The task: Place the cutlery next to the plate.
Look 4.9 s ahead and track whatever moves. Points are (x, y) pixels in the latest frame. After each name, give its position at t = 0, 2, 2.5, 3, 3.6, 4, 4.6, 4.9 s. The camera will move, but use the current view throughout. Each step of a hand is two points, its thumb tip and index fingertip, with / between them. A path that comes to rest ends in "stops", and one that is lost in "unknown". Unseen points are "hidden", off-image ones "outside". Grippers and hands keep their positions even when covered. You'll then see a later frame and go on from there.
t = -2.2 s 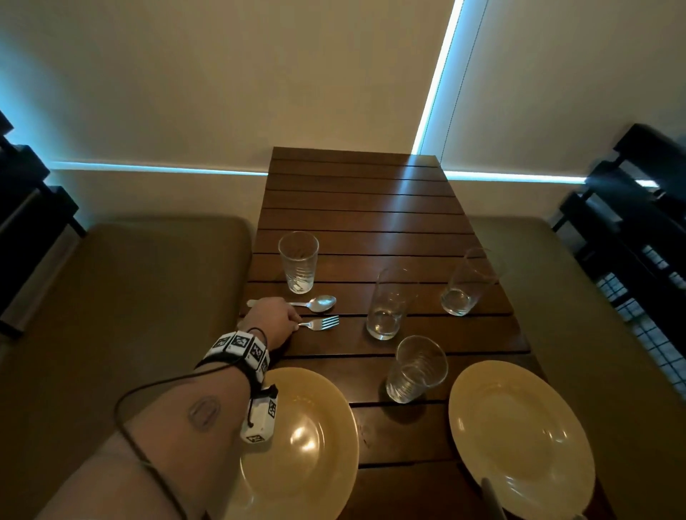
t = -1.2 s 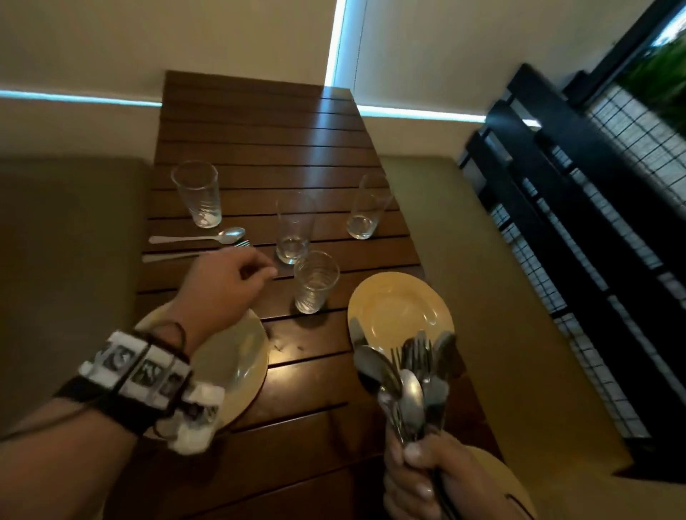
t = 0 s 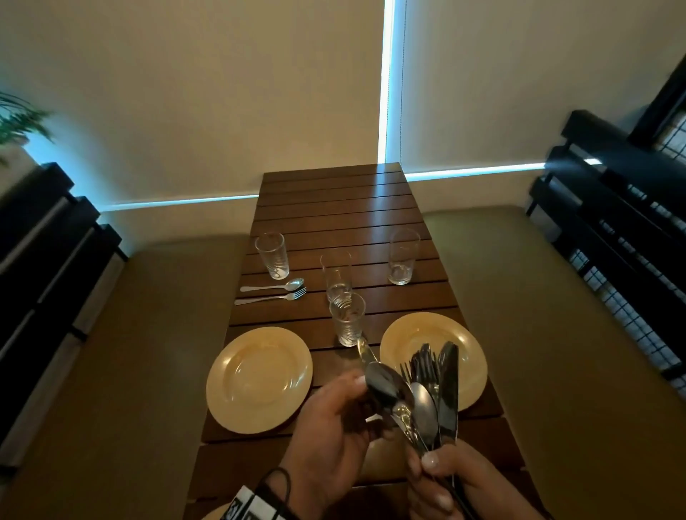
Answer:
bunch of silver cutlery: (431, 420) hidden hidden (397, 432) (397, 467) outside outside outside
silver table knife: (369, 359) (274, 310) stops
silver spoon: hidden hidden hidden hidden (361, 503) outside (274, 501) (252, 490)
left hand: (365, 381)/(391, 381) (270, 313)/(273, 308) (269, 311)/(273, 307) (275, 304)/(272, 299) (369, 447)/(379, 462) (402, 510)/outside (266, 444)/(276, 437) (249, 457)/(253, 453)

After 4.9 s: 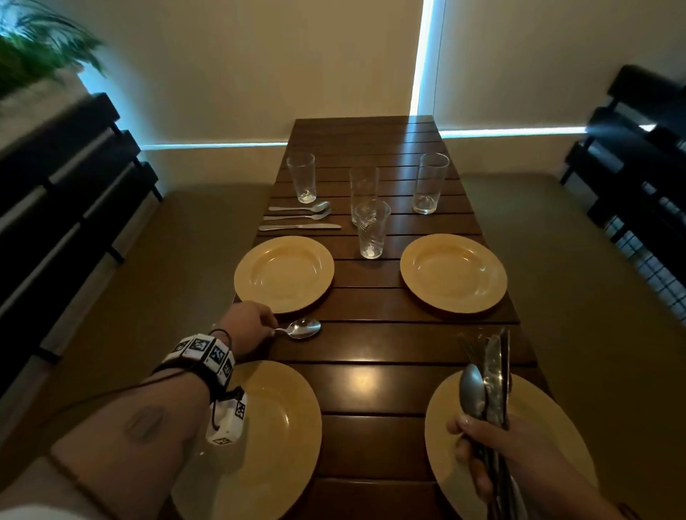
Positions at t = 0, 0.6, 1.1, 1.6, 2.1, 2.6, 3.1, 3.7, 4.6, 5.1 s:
bunch of silver cutlery: (493, 413) (485, 404) (498, 407) (537, 457) (557, 473) (551, 444) (557, 433) (515, 400) (494, 385) (508, 425)
silver fork: hidden hidden hidden (523, 372) (520, 384) (486, 367) (278, 312) (278, 344) stops
left hand: (272, 330)/(275, 328) (276, 325)/(282, 325) (317, 316)/(315, 316) (490, 349)/(485, 345) (491, 354)/(500, 365) (456, 331)/(478, 346) (285, 314)/(285, 309) (276, 349)/(283, 344) (289, 331)/(289, 324) (469, 339)/(471, 320)
right hand: (458, 423)/(448, 438) (449, 401)/(439, 415) (462, 400)/(448, 412) (499, 461)/(480, 470) (513, 487)/(501, 506) (507, 449)/(498, 466) (523, 441)/(501, 442) (489, 405)/(473, 413) (465, 389)/(451, 397) (474, 445)/(461, 458)

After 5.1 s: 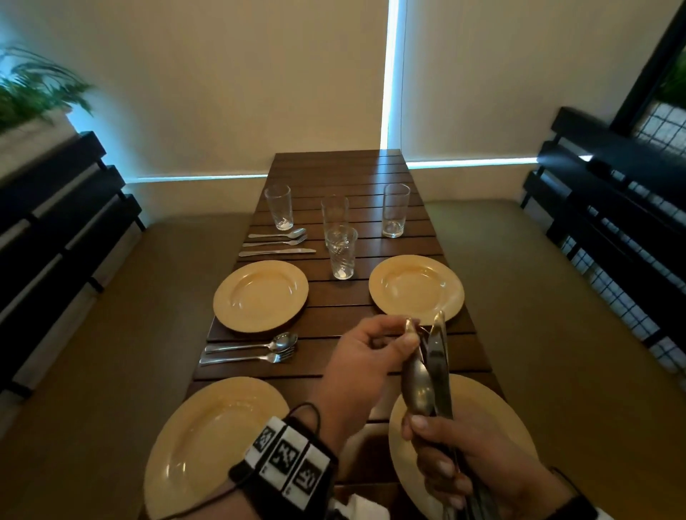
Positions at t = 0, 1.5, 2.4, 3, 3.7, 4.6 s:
bunch of silver cutlery: (435, 405) (441, 416) (434, 407) (432, 403) (453, 316) (468, 339)
silver table knife: (413, 338) (254, 331) (247, 364) (247, 368) stops
left hand: (410, 339)/(413, 324) (259, 334)/(271, 307) (244, 364)/(255, 359) (243, 367)/(257, 364) (371, 360)/(388, 378) (429, 324)/(429, 311)
right hand: (407, 422)/(400, 437) (415, 439)/(415, 450) (411, 429)/(410, 438) (409, 424)/(408, 431) (421, 304)/(425, 340) (433, 325)/(429, 352)

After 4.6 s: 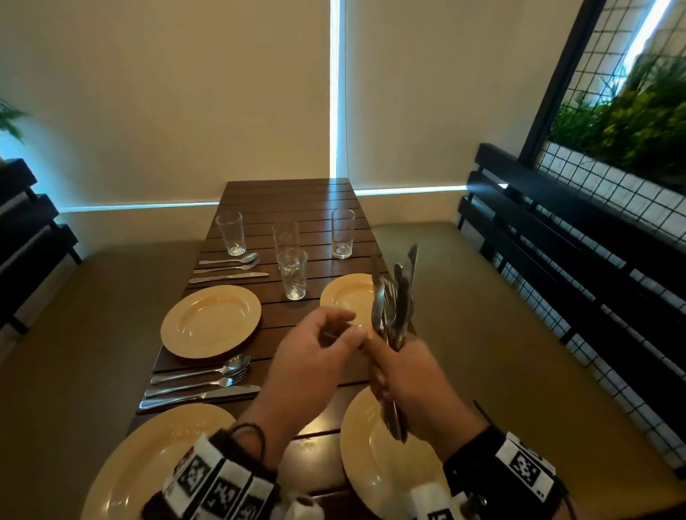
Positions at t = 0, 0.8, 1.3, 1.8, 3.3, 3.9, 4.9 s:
bunch of silver cutlery: (393, 338) (429, 400) (452, 399) (453, 392) (427, 388) (392, 386) (429, 402)
silver spoon: hidden (384, 393) (374, 360) (387, 366) hidden (390, 365) (390, 365)
silver fork: hidden hidden hidden hidden (415, 356) (376, 363) (340, 323)
left hand: (359, 327)/(359, 316) (379, 387)/(386, 383) (370, 361)/(372, 361) (385, 366)/(383, 370) (408, 343)/(409, 343) (359, 331)/(360, 327) (341, 326)/(346, 322)
right hand: (364, 328)/(363, 353) (402, 396)/(391, 415) (427, 390)/(414, 402) (427, 382)/(415, 394) (410, 384)/(397, 402) (374, 412)/(360, 431) (409, 405)/(395, 423)

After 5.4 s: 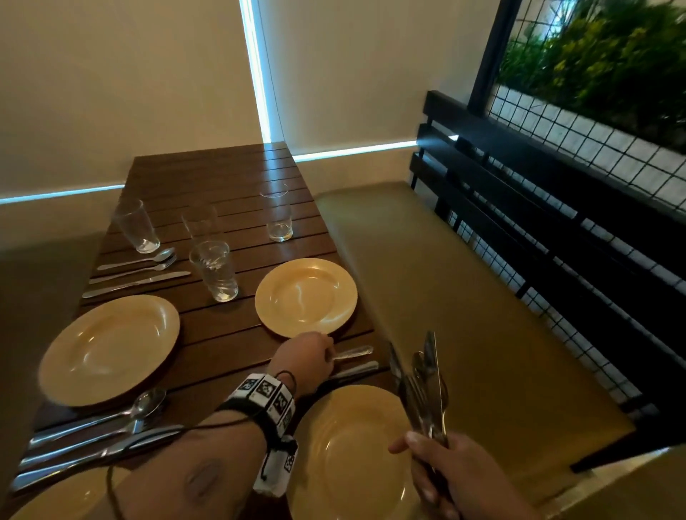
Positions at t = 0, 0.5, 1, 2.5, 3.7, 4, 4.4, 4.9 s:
bunch of silver cutlery: (429, 420) (423, 407) (421, 404) (396, 451) (455, 405) (451, 404) stops
silver table knife: hidden hidden hidden (313, 437) (314, 350) stops
left hand: (331, 357)/(331, 361) (326, 359)/(325, 366) (325, 358)/(325, 362) (319, 449)/(335, 440) (326, 342)/(328, 346) stops
right hand: (403, 432)/(388, 457) (400, 419)/(384, 442) (396, 418)/(380, 441) (362, 477)/(341, 500) (429, 425)/(402, 440) (425, 423)/(398, 438) (420, 425)/(396, 441) (415, 425)/(396, 445)

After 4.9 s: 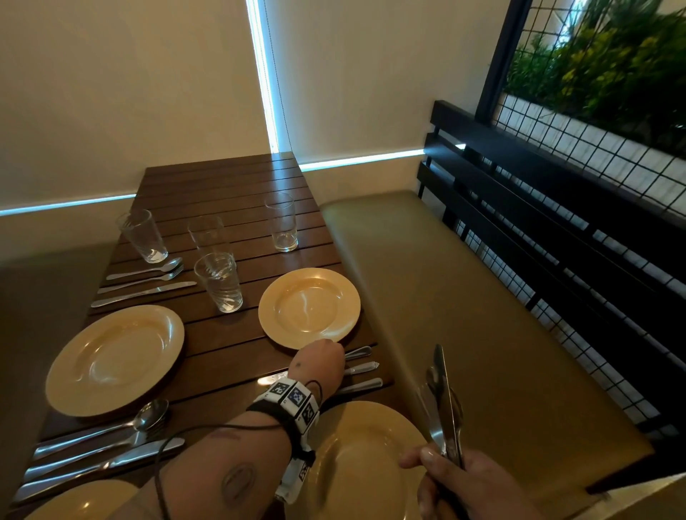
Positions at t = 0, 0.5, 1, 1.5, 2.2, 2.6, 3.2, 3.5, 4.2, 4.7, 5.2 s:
bunch of silver cutlery: (449, 431) (404, 446) (333, 510) (284, 442) hidden hidden hidden hidden (339, 293) (293, 297) hidden
silver spoon: hidden (387, 431) (293, 450) (236, 438) hidden hidden hidden hidden (280, 228) stops
silver fork: hidden hidden outside (273, 452) hidden hidden hidden hidden (330, 303) (255, 304) hidden
left hand: (331, 360)/(331, 362) (384, 390)/(399, 400) (275, 415)/(279, 407) (202, 420)/(227, 430) unknown
right hand: (415, 450)/(396, 469) (374, 466)/(359, 505) outside (286, 460)/(284, 457) unknown

